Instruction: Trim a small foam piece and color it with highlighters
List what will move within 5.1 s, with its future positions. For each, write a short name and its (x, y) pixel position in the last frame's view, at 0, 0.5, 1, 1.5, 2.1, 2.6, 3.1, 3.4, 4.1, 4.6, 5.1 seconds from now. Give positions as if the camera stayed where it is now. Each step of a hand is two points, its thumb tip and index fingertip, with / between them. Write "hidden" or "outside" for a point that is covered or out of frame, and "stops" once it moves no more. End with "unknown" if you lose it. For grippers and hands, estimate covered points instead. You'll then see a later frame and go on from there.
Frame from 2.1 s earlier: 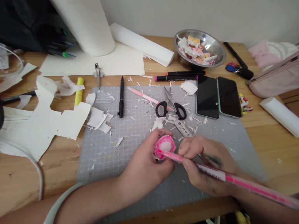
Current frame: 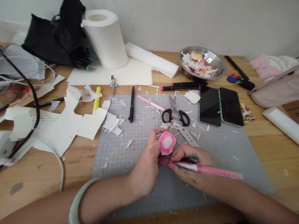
small round foam piece with pink rim: (167, 143) (169, 144) (171, 148) (175, 154) (176, 148) (177, 152) stops
pink highlighter: (202, 169) (215, 131) (199, 122) stops
orange highlighter: (156, 106) (156, 106) (151, 105) (200, 78) (213, 145) (226, 147) (222, 143) (220, 147) (219, 141) stops
left hand: (159, 137)/(167, 136) (169, 140)/(170, 138) (180, 157)/(174, 144) (178, 155)/(179, 151) (178, 162)/(182, 164) (176, 163)/(169, 149) (175, 157)/(168, 152) (175, 157)/(168, 152) (176, 160)/(168, 153) stops
right hand: (169, 165)/(174, 167) (195, 124)/(208, 139) (160, 108)/(162, 108) (188, 90)/(188, 84) (183, 162)/(180, 164) (196, 146)/(196, 146) (187, 148)/(189, 149) (187, 148)/(189, 149) (188, 144)/(191, 146) (190, 143)/(194, 146) (191, 146)/(196, 148)

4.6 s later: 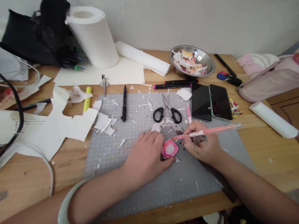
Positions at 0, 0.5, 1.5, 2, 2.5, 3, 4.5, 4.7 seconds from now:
small round foam piece with pink rim: (170, 149) (169, 150) (172, 151) (172, 151) (171, 151) (176, 150) stops
orange highlighter: (207, 131) (207, 132) (203, 140) (205, 142) (203, 146) (208, 142) (207, 142) (205, 143)
right hand: (182, 138)/(186, 141) (183, 141)/(187, 143) (180, 143)/(183, 145) (179, 145)/(182, 147) (177, 150)/(179, 152) (180, 147)/(185, 149) (186, 153)/(189, 156) (186, 153)/(190, 156)

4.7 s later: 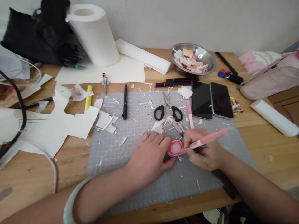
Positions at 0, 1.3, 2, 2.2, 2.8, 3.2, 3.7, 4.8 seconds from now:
orange highlighter: (206, 140) (208, 131) (210, 131) (215, 131) (210, 133) (207, 131) (207, 145) (210, 136)
right hand: (187, 150)/(191, 153) (189, 140)/(193, 143) (188, 139)/(192, 142) (187, 137)/(191, 140) (189, 139)/(194, 143) (188, 140)/(193, 143) (183, 146)/(185, 148) (184, 140)/(188, 142)

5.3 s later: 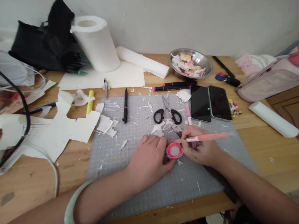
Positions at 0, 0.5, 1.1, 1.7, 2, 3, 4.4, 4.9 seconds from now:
orange highlighter: (205, 138) (206, 133) (207, 132) (206, 132) (205, 146) (209, 145) (216, 137) (215, 137)
right hand: (183, 141)/(186, 143) (186, 141)/(189, 143) (187, 142)/(191, 143) (187, 144)/(192, 145) (180, 150)/(185, 151) (189, 151)/(193, 154) (191, 142)/(196, 146) (189, 140)/(192, 144)

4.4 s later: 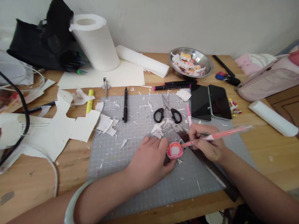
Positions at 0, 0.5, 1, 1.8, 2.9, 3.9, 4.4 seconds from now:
orange highlighter: (216, 136) (215, 136) (217, 137) (207, 151) (209, 153) (213, 147) (207, 148)
right hand: (191, 141)/(196, 144) (190, 138)/(193, 142) (190, 139)/(194, 143) (183, 150)/(187, 153) (182, 154)/(185, 158) (187, 149)/(192, 154) (187, 152)/(191, 155)

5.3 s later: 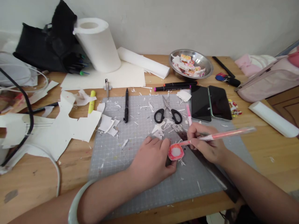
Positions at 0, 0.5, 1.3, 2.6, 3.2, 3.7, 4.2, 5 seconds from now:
orange highlighter: (217, 136) (210, 140) (209, 144) (209, 143) (204, 143) (204, 140) (205, 139) (210, 134)
right hand: (189, 140)/(194, 144) (188, 142)/(193, 146) (184, 143)/(188, 148) (181, 145)/(186, 150) (181, 151)/(188, 154) (186, 150)/(192, 152) (189, 145)/(195, 148) (190, 140)/(194, 144)

